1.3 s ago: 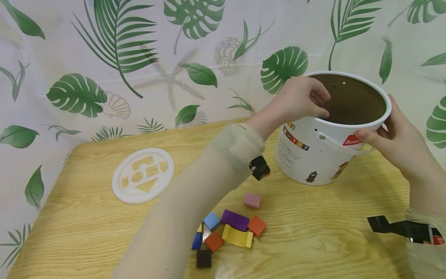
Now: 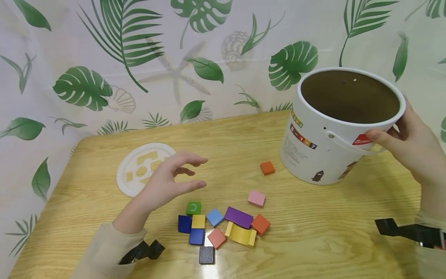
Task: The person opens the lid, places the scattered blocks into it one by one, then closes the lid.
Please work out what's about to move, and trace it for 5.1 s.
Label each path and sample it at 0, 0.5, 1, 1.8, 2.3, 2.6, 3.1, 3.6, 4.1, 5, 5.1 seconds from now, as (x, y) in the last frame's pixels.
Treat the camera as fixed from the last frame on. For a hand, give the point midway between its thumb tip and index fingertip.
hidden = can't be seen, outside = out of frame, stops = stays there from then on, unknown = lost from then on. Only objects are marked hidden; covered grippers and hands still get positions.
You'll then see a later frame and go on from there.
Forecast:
dark blue square block: (185, 224) (185, 224) (184, 225) (185, 224) (184, 218) (186, 209) (198, 201) (221, 181) (256, 158) (331, 97) (336, 98)
left hand: (215, 170) (200, 206) (198, 217) (200, 213) (199, 207) (200, 197) (211, 189) (232, 172) (262, 149) (328, 93) (333, 95)

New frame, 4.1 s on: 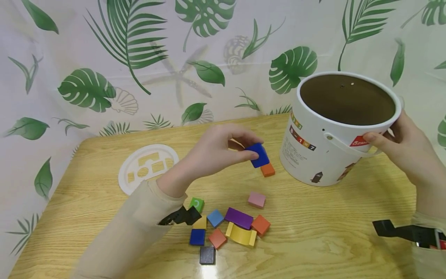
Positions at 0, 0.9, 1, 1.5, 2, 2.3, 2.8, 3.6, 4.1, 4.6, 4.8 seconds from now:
dark blue square block: (258, 155) (329, 98) (334, 100) (344, 106) (343, 115) (341, 117) hidden hidden hidden hidden hidden
left hand: (263, 149) (327, 96) (332, 98) (343, 104) (341, 117) (341, 115) (342, 111) (255, 161) (209, 195) (207, 199) (207, 199)

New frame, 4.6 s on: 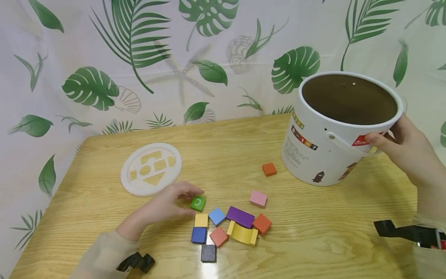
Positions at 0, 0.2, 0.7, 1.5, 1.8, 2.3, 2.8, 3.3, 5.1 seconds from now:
green block with white marking: (198, 203) (198, 203) (198, 203) (201, 196) (207, 185) (240, 152) (290, 119) (328, 97) hidden
left hand: (209, 198) (209, 198) (209, 198) (211, 192) (217, 181) (246, 152) (292, 121) (325, 102) (347, 114)

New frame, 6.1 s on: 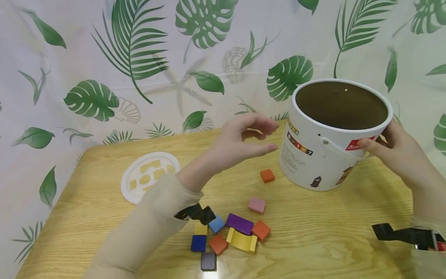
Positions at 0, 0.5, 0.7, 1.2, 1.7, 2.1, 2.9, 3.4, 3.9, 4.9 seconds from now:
pink block: (256, 205) (256, 205) (256, 205) (256, 205) (257, 204) (254, 202) (262, 164) (296, 121) (329, 106) (336, 112)
left hand: (280, 138) (254, 177) (258, 181) (262, 194) (264, 198) (262, 199) (271, 163) (303, 124) (333, 110) (338, 115)

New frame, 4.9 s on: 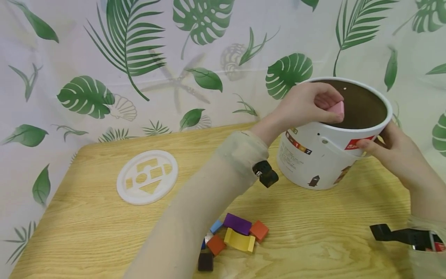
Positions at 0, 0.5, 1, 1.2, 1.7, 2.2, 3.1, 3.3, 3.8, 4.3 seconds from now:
orange square block: (266, 175) (266, 175) (266, 175) (266, 175) (266, 175) (266, 175) (266, 174) (266, 174) (267, 168) (271, 127)
left hand: (338, 114) (337, 117) (337, 107) (326, 95) (276, 130) (273, 160) (272, 172) (272, 172) (272, 167) (277, 129)

